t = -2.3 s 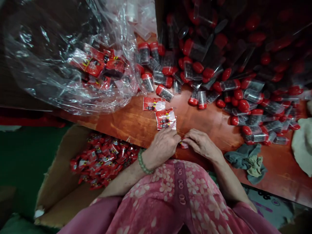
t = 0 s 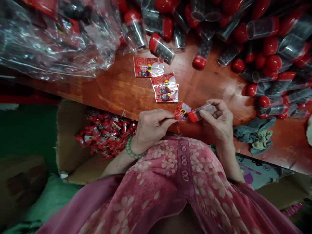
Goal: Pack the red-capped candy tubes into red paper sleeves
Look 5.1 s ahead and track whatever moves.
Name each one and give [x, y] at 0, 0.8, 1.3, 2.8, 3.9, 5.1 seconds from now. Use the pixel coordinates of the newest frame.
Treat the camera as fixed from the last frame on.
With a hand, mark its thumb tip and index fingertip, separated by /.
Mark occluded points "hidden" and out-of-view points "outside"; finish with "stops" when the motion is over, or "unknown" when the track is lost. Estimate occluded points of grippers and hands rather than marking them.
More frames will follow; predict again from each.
red printed sleeve: [179, 115] [180, 124] [179, 125] [181, 125] [175, 131] [152, 98]
red-capped clear candy tube: [201, 113] [202, 122] [198, 125] [195, 124] [184, 130] [167, 112]
left hand: [177, 119]/[175, 121] [185, 132]/[179, 126] [185, 129]/[181, 126] [187, 128]/[187, 129] [180, 138]/[175, 139] unknown
right hand: [199, 111]/[206, 104] [201, 127]/[211, 119] [197, 127]/[202, 121] [193, 125]/[193, 122] [188, 130]/[187, 119] [168, 120]/[170, 113]

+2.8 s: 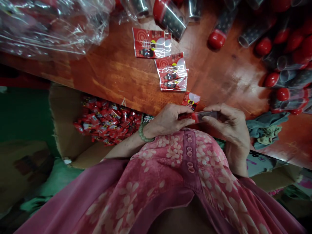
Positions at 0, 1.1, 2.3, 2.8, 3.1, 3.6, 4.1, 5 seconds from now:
red printed sleeve: [187, 117] [180, 125] [157, 85] [163, 80] [173, 86] [134, 110] hidden hidden
red-capped clear candy tube: [203, 117] [191, 124] [175, 103] [175, 98] [179, 92] [138, 111] hidden hidden
left hand: [194, 121]/[193, 122] [187, 132]/[181, 132] unknown
right hand: [202, 118]/[202, 115] [196, 124]/[196, 112] [178, 113]/[178, 104] [177, 109]/[182, 98] [175, 115]/[190, 102] [162, 139]/[168, 125] [201, 105]/[202, 97] [197, 115]/[198, 99]

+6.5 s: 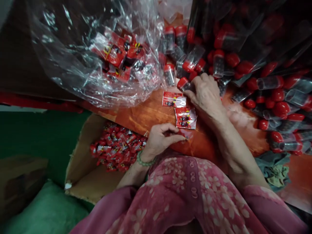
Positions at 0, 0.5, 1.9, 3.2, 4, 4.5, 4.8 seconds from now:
red printed sleeve: [185, 135] [185, 138] [191, 154] [187, 157] [189, 137] [203, 121] [211, 122]
red-capped clear candy tube: [187, 86] [206, 135] [208, 151] [196, 158] [203, 152] [206, 138] [207, 138]
left hand: [187, 138]/[179, 136] [190, 145]/[181, 141] [197, 155]/[192, 154] [194, 161]/[196, 156] [196, 149]/[193, 148] [206, 141]/[202, 136] [210, 138]/[207, 134]
right hand: [185, 90]/[190, 86] [209, 140]/[207, 129] [209, 153]/[203, 150] [197, 163]/[194, 158] [204, 157]/[201, 145] [207, 145]/[207, 135] [207, 145]/[208, 136]

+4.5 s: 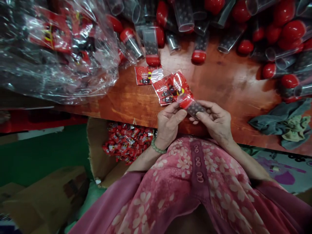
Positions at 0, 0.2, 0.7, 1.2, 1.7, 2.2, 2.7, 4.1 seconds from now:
red printed sleeve: [179, 86] [190, 84] [184, 86] [185, 83] [180, 84] [178, 88] [180, 89] [184, 96]
red-capped clear candy tube: [192, 107] [194, 107] [195, 107] [200, 104] [193, 99] [191, 101] stops
left hand: [186, 108]/[187, 105] [192, 104]/[192, 101] [180, 92]/[185, 102] [186, 95]/[189, 100] [186, 94]/[189, 99] [192, 96]/[195, 94] [185, 100]/[192, 99] [193, 103]/[192, 108]
right hand: [195, 115]/[194, 104] [195, 115]/[196, 104] [197, 112]/[198, 103] [200, 109]/[204, 99] [196, 107]/[197, 99] [193, 111]/[195, 101] [192, 112]/[195, 104] [192, 108]/[198, 98]

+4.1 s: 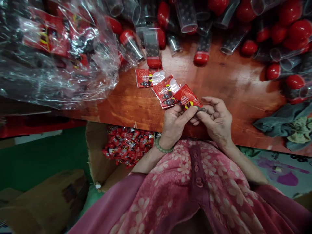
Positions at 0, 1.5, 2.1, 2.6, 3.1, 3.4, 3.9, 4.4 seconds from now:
red printed sleeve: [166, 89] [166, 89] [172, 90] [166, 88] [166, 88] [165, 88] [166, 89] [170, 105]
red-capped clear candy tube: [203, 50] [203, 50] [203, 50] [202, 50] [208, 59] [215, 73] [218, 81] [201, 102]
right hand: [196, 112]/[201, 101] [186, 109]/[181, 102] [182, 98]/[181, 95] [201, 58]/[208, 50] [196, 65]/[205, 45] [207, 78]/[216, 55] [216, 87]/[232, 61] [202, 110]/[204, 97]

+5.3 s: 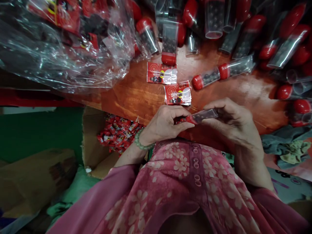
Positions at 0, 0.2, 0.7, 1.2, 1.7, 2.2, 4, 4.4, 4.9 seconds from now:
red printed sleeve: [184, 120] [184, 120] [186, 124] [183, 125] [171, 114] [164, 110] hidden hidden hidden
red-capped clear candy tube: [202, 116] [203, 116] [203, 121] [195, 123] [191, 117] [182, 118] hidden hidden hidden
red printed sleeve: [177, 94] [177, 94] [177, 94] [177, 94] [177, 94] [177, 94] [177, 94] [181, 87] [176, 91]
left hand: [195, 125]/[193, 123] [197, 130]/[194, 121] [198, 130]/[195, 132] [194, 130]/[195, 117] [180, 121]/[180, 121] [177, 114]/[174, 116] [120, 137]/[110, 126] [180, 108]/[188, 92] [175, 104]/[182, 101]
right hand: [203, 122]/[202, 112] [202, 121]/[204, 110] [201, 126]/[205, 116] [193, 129]/[197, 121] [193, 122]/[196, 114] [184, 125]/[184, 121] [187, 108]/[181, 99] [186, 105]/[178, 100] [208, 87]/[197, 77]

